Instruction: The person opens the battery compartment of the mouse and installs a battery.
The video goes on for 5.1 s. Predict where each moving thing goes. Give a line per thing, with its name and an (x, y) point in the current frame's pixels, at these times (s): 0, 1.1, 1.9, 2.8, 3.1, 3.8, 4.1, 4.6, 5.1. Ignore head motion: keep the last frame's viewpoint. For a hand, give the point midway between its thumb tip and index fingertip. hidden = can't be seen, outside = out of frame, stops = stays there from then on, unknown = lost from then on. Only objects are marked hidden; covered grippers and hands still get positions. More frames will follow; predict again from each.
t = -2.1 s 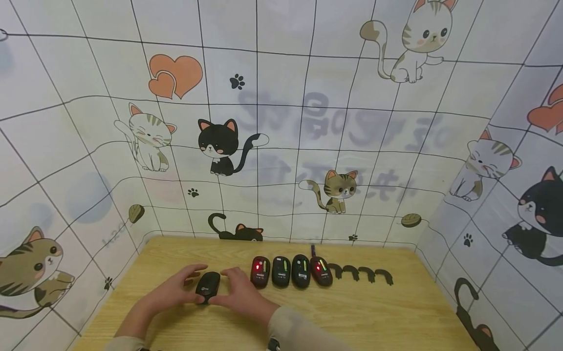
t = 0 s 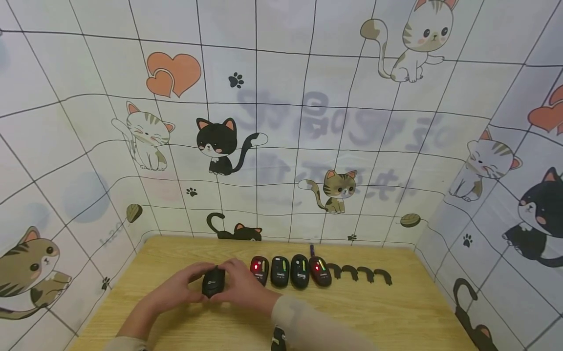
black wireless mouse: (214, 282) (241, 278) (264, 279) (284, 282) (290, 284) stops
left hand: (216, 283) (244, 280) (268, 280) (286, 283) (291, 284) (294, 285) (294, 282) stops
right hand: (216, 285) (246, 280) (270, 280) (289, 283) (293, 285) (296, 288) (296, 284) stops

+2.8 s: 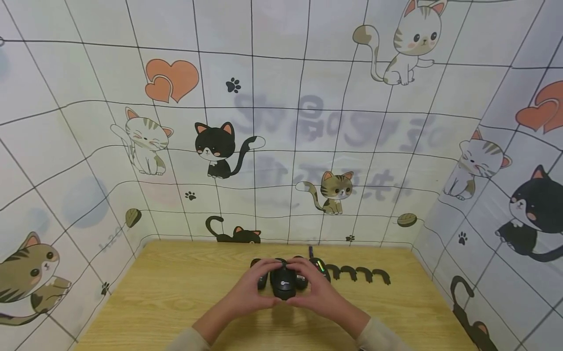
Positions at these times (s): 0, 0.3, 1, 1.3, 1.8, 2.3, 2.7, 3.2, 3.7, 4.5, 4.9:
left hand: (285, 284) (290, 284) (293, 286) (293, 282) (293, 282) (292, 280) (292, 278) (292, 276) (290, 273) (291, 276) (292, 279)

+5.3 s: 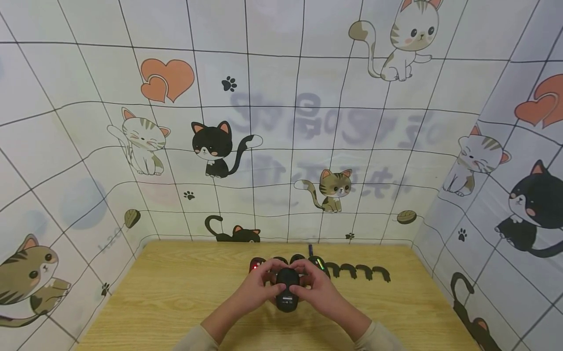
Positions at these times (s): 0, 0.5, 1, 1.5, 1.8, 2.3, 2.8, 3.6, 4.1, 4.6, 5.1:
black curved battery cover: (288, 274) (287, 273) (292, 269) (300, 258) (304, 257) (322, 257) (340, 255) (373, 257) (390, 260) (398, 262) (400, 266)
right hand: (292, 278) (292, 277) (296, 272) (304, 263) (310, 261) (329, 259) (348, 258) (380, 260) (399, 263) (408, 265) (410, 267)

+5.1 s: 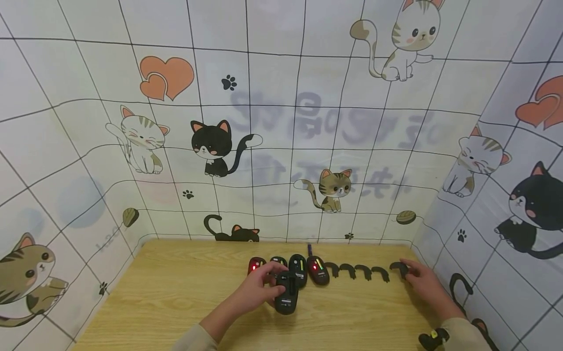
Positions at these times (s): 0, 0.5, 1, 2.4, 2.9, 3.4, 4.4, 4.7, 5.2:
right hand: (409, 268) (406, 271) (404, 272) (400, 266) (376, 259) (354, 251) (324, 243) (318, 244) (314, 245)

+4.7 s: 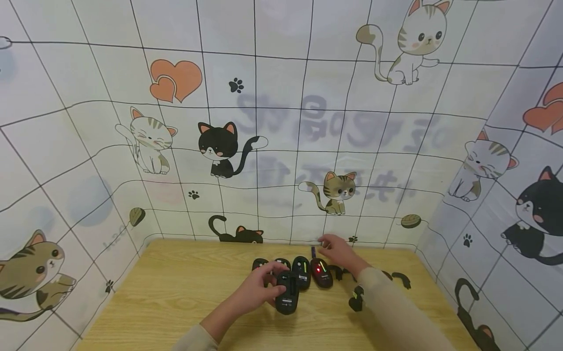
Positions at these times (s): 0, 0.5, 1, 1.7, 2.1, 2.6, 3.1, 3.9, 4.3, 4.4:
blue battery: (313, 252) (313, 249) (313, 248) (313, 249) (313, 248) (319, 242) (319, 242) (312, 248) (308, 252) (307, 253)
right hand: (322, 246) (317, 248) (315, 250) (315, 251) (315, 250) (319, 245) (318, 243) (313, 248) (309, 252) (308, 253)

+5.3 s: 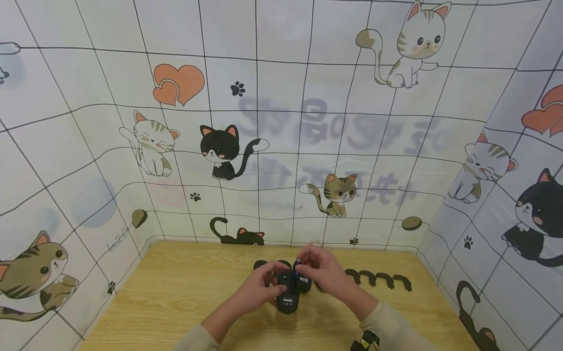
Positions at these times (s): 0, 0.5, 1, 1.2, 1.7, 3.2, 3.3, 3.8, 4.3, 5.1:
blue battery: (296, 267) (295, 274) (293, 281) (293, 281) (292, 280) (293, 278) (293, 278) (295, 279) (295, 278) (291, 274)
left hand: (292, 280) (292, 279) (291, 279) (291, 278) (290, 276) (291, 273) (292, 274) (293, 275) (293, 273) (288, 269)
right hand: (300, 264) (297, 270) (295, 273) (294, 274) (294, 275) (293, 270) (293, 270) (295, 272) (294, 270) (290, 280)

